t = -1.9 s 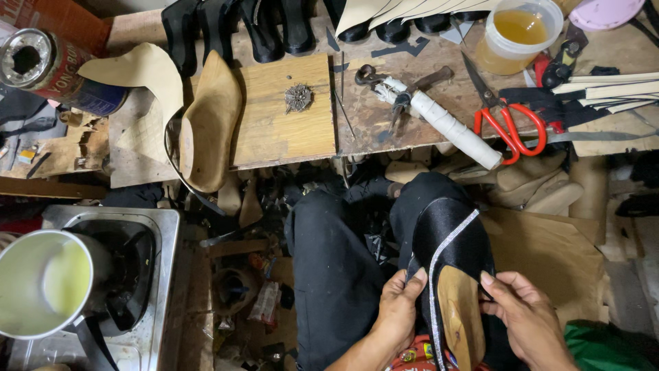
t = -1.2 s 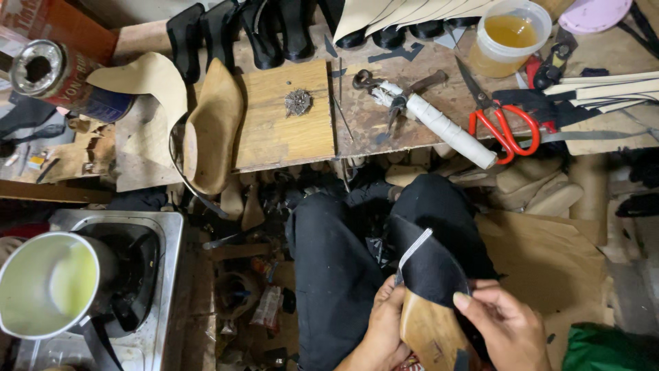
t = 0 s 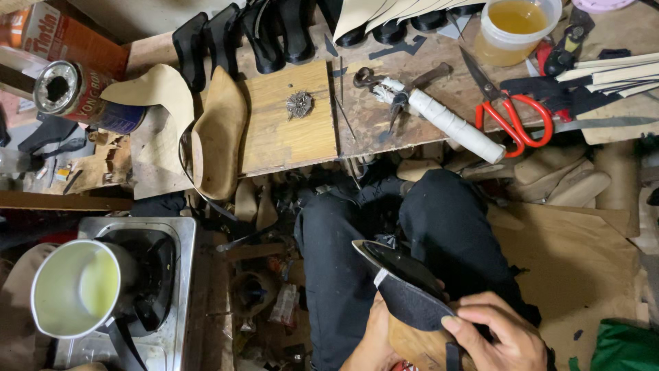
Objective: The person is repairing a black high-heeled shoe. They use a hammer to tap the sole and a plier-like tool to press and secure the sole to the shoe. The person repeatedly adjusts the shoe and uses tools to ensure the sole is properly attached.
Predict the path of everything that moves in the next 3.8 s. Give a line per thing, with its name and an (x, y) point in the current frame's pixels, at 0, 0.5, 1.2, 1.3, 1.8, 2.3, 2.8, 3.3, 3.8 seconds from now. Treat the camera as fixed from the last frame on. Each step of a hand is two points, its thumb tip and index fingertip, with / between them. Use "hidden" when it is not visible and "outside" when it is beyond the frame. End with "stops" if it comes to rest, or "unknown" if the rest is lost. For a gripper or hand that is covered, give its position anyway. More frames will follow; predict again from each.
black shoe on wooden last: (414, 306) (417, 307) (412, 320) (410, 322) (415, 318) (391, 230) (373, 235) (371, 241) (370, 251)
left hand: (409, 283)/(428, 280) (404, 282)/(414, 278) (404, 296)/(422, 294) (403, 299)/(424, 297) (410, 288)/(423, 289) (389, 238)/(380, 233) (377, 246)/(353, 223) (387, 262)/(361, 239) (377, 278)/(366, 255)
right hand: (448, 319)/(458, 313) (453, 307)/(453, 302) (446, 325)/(452, 320) (445, 330)/(450, 323) (448, 319)/(424, 286) (417, 243)/(415, 222) (404, 235)/(405, 230) (391, 257)/(385, 247) (391, 269)/(390, 260)

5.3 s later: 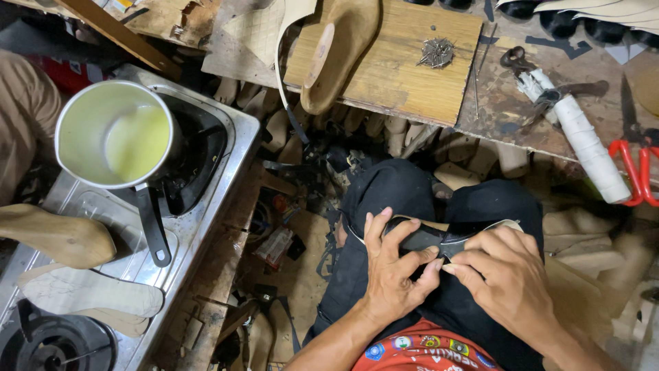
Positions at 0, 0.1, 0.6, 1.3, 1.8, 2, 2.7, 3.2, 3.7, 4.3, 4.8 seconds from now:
black shoe on wooden last: (441, 242) (440, 246) (454, 249) (460, 244) (453, 242) (454, 250) (473, 252) (469, 278) (464, 276) (457, 272) (456, 276)
hammer with white-wrapped handle: (582, 137) (582, 137) (582, 137) (559, 266) (512, 305) (536, 248) (608, 132) stops
left hand: (438, 266)/(433, 256) (435, 269)/(431, 259) (428, 260)/(427, 242) (426, 257)/(425, 228) (424, 259)/(419, 224) (427, 268)/(428, 226) (484, 252)/(472, 197) (455, 250)/(459, 227) (450, 228)/(468, 228) (463, 241)/(468, 225) (460, 250)/(464, 230)
right hand: (454, 270)/(459, 262) (450, 271)/(468, 243) (518, 180)/(551, 159) (546, 281)/(557, 255) (496, 308)/(504, 279) (529, 267)/(547, 238) (529, 235)/(534, 223) (489, 253)/(499, 234) (484, 256)/(488, 232) (478, 252)/(473, 226) (483, 264)/(482, 233)

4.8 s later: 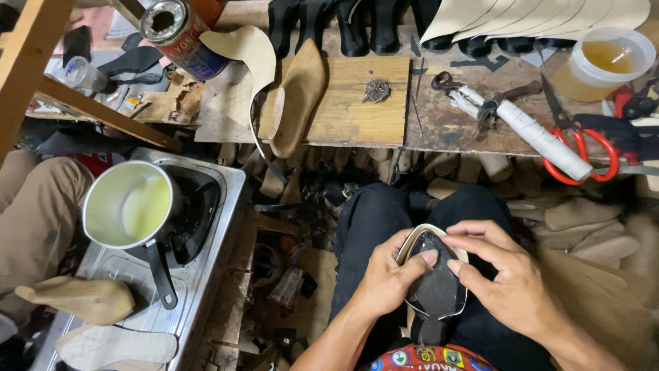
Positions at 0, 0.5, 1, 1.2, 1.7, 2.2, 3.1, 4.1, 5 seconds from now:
black shoe on wooden last: (433, 282) (439, 288) (440, 292) (436, 285) (431, 275) (429, 272) (459, 287) (486, 335) (481, 304)
pincers with white-wrapped handles: (462, 95) (462, 95) (462, 95) (462, 95) (462, 95) (462, 95) (508, 280) (579, 336) (533, 305)
left hand: (431, 257)/(434, 238) (417, 240)/(431, 250) (440, 268)/(445, 248) (431, 257)/(433, 241) (425, 253)/(426, 237) (422, 242)/(424, 229) (460, 271)/(459, 246) (506, 342)/(513, 315) (486, 290)/(495, 257)
right hand: (454, 266)/(447, 238) (450, 270)/(449, 252) (454, 270)/(449, 251) (462, 252)/(451, 234) (450, 100)/(462, 80) (476, 74)/(484, 56) (534, 304)/(506, 289) (596, 363)/(594, 366) (532, 321)/(522, 315)

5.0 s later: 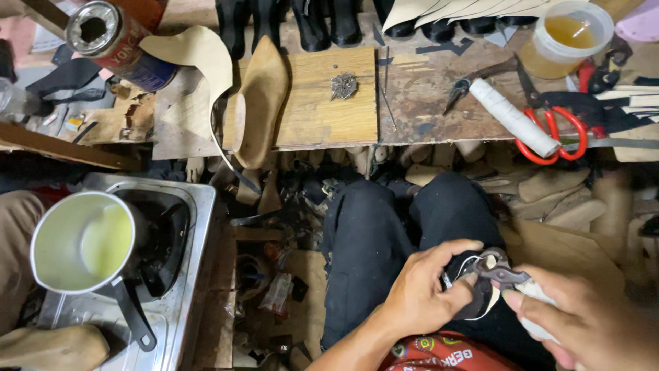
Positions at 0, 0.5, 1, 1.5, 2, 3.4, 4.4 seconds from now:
black shoe on wooden last: (468, 294) (454, 286) (450, 287) (460, 288) (438, 283) (426, 270) (403, 224)
pincers with white-wrapped handles: (517, 284) (496, 279) (481, 271) (495, 279) (467, 272) (453, 266) (412, 283)
left hand: (472, 279)/(478, 245) (455, 268)/(463, 228) (442, 255)/(450, 229) (452, 264)/(459, 240) (433, 244)/(435, 237) (414, 261)/(417, 222) (373, 271)/(370, 245)
right hand: (517, 300)/(507, 294) (489, 288)/(490, 284) (473, 283)/(477, 274) (491, 293)/(509, 309) (460, 287)/(475, 301) (451, 276)/(455, 275) (419, 295)/(405, 278)

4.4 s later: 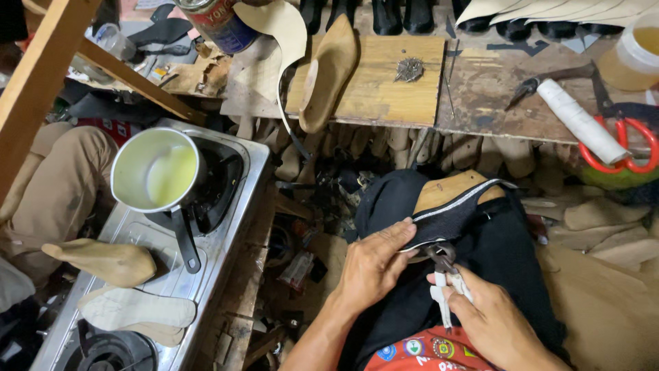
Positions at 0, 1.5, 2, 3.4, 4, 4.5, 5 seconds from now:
black shoe on wooden last: (449, 214) (450, 209) (453, 206) (460, 206) stops
pincers with white-wrapped handles: (446, 276) (441, 273) (454, 270) (456, 269) (466, 267) stops
left hand: (410, 254)/(412, 229) (426, 245)/(430, 219) (423, 246)/(428, 219) (437, 237)/(436, 217) (435, 245)/(440, 218) (433, 246)/(445, 218) (442, 239)/(444, 217)
right hand: (450, 291)/(437, 274) (438, 284)/(441, 262) (458, 282)/(441, 268) (454, 281)/(450, 277) (462, 278)/(461, 267) (470, 276)/(446, 268) (462, 275)/(461, 271)

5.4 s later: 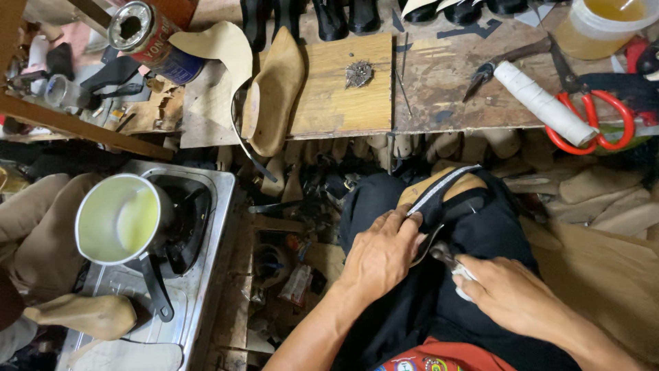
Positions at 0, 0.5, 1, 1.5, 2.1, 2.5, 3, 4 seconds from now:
black shoe on wooden last: (437, 208) (433, 215) (433, 211) (432, 212) (420, 213) (459, 243) (396, 216) (390, 213)
pincers with white-wrapped handles: (456, 268) (487, 265) (461, 248) (449, 243) (486, 228) (532, 206) (510, 268) (475, 270)
left hand: (420, 238)/(415, 216) (410, 243)/(412, 213) (406, 236)/(411, 206) (405, 246)/(414, 207) (394, 239)/(400, 198) (396, 277)/(418, 239) (361, 210)/(389, 189) (339, 226)/(380, 178)
right hand: (457, 275)/(461, 271) (462, 253)/(458, 249) (449, 255)/(452, 252) (445, 254)/(454, 252) (478, 234)/(488, 240) (527, 217)/(512, 208) (483, 267)/(493, 243) (453, 267)/(472, 239)

